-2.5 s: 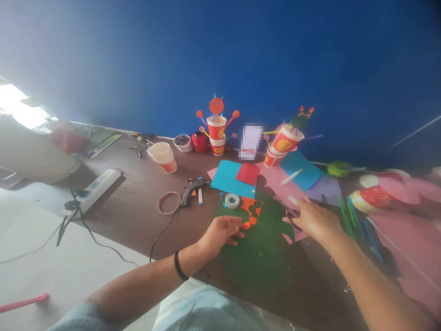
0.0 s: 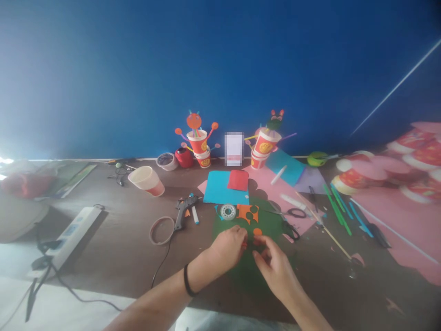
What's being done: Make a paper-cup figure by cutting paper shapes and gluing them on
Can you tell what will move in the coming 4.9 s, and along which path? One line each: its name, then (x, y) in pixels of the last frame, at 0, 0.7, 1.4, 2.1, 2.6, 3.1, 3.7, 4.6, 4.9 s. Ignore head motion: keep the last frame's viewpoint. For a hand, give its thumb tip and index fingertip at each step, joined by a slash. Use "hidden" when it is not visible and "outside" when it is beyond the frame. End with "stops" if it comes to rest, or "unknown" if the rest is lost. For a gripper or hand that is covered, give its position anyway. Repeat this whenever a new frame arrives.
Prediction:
left hand: (243, 246)/(246, 243) (240, 239)/(245, 233) (239, 252)/(242, 250) (238, 256)/(247, 243) (239, 259)/(246, 246) (237, 261)/(244, 244) (161, 237)/(161, 226) (187, 220)/(180, 225) (183, 215)/(180, 219)
right hand: (257, 252)/(255, 241) (254, 240)/(253, 243) (249, 249)/(247, 248) (327, 222)/(327, 222) (330, 223)/(330, 222) (265, 235)/(264, 234) (229, 262)/(228, 267) (195, 228)/(198, 223) (200, 222)/(203, 222)

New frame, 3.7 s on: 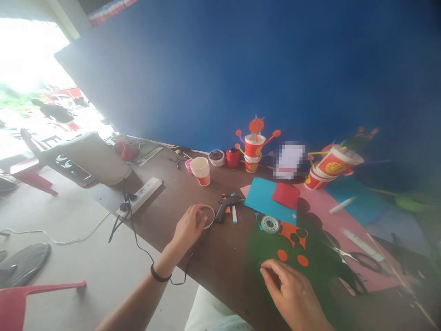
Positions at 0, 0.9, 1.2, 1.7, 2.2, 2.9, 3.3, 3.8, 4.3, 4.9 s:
black hot glue gun: (226, 203) (228, 201) (225, 194) (229, 191) (218, 195) (219, 205) stops
white marker with blue end: (234, 213) (234, 210) (235, 205) (278, 231) (292, 247) (306, 250) (296, 266) (306, 289) (357, 266) (350, 263)
left hand: (204, 217)/(205, 208) (226, 212)/(219, 213) (226, 206)/(221, 208) (228, 202)/(226, 207) (218, 208)/(212, 210) (222, 215)/(212, 218) (256, 253)/(251, 219) (299, 279)/(296, 277) outside (310, 304)/(302, 303)
right hand: (266, 268)/(263, 274) (234, 222)/(237, 218) (240, 219)/(241, 219) (279, 249)/(287, 263) (297, 272)/(305, 288) (312, 278)/(319, 297) (309, 298)/(321, 318) (313, 317)/(312, 283) (350, 260)/(356, 263) (343, 251)/(339, 259)

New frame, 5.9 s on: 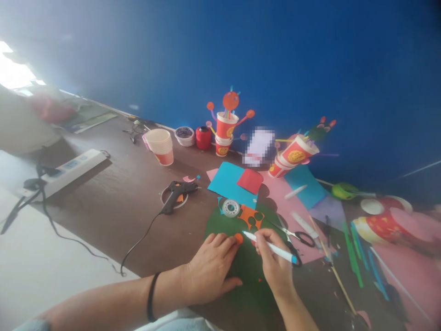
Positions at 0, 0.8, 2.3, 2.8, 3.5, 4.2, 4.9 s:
right hand: (260, 237)/(257, 241) (256, 237)/(254, 240) (259, 237)/(255, 242) (252, 239)/(251, 245) (250, 237)/(248, 242) (249, 237)/(248, 243) (251, 237)/(251, 246)

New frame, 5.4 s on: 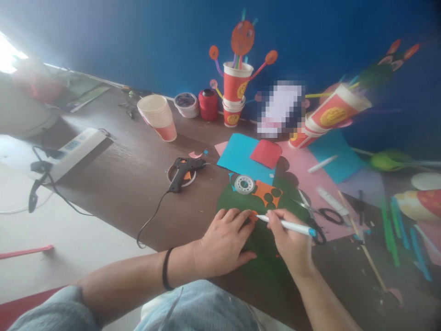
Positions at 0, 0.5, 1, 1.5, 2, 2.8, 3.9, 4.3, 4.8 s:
white marker with blue end: (287, 225) (289, 224) (284, 224) (284, 223) (285, 224) (308, 229) (304, 226) (309, 225) (319, 237)
left hand: (256, 257)/(256, 224) (255, 257)/(255, 224) (255, 257)/(256, 223) (254, 257)/(256, 223) (255, 257)/(256, 223) (254, 257)/(255, 223) (280, 297)/(280, 248) (281, 296)/(283, 246) (281, 296)/(284, 246)
right hand: (270, 213)/(268, 221) (274, 212)/(272, 220) (267, 214)/(268, 222) (267, 213)/(267, 221) (269, 213)/(269, 221) (294, 213)/(288, 222) (291, 215)/(286, 210) (297, 215)/(289, 209) (302, 221)/(292, 226)

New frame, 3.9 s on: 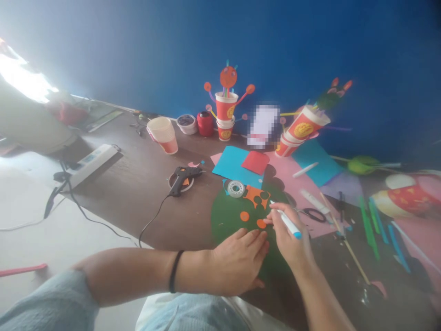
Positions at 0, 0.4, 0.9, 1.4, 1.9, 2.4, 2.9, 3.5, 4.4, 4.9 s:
white marker with blue end: (286, 221) (289, 220) (298, 230) (289, 225) (288, 225) (288, 225) (289, 226) stops
right hand: (274, 212)/(271, 209) (278, 211)/(274, 208) (284, 216)/(277, 222) (273, 216)/(272, 224) (272, 215)/(272, 225) (272, 215)/(272, 224) (273, 216)/(273, 226) (275, 215)/(275, 226) stops

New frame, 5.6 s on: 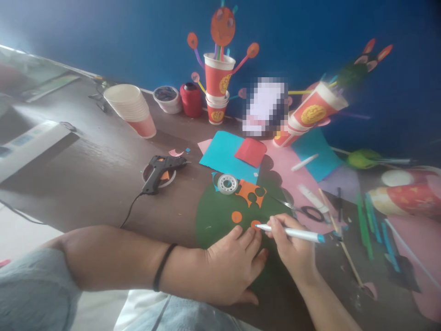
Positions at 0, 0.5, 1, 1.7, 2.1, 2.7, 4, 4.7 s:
white marker with blue end: (290, 232) (290, 232) (292, 232) (292, 233) (296, 235) (294, 239) (267, 232) (268, 231)
left hand: (262, 301)/(267, 247) (262, 301)/(267, 248) (262, 302)/(267, 248) (262, 301)/(267, 248) (262, 301)/(267, 248) (261, 300)/(266, 248) (260, 301)/(268, 256) (261, 303)/(267, 256)
right hand: (272, 220)/(269, 229) (273, 220)/(271, 230) (273, 220)/(272, 230) (274, 221)/(272, 230) (276, 221)/(273, 229) (273, 226)/(274, 232) (257, 231)/(255, 229) (259, 229)/(256, 228)

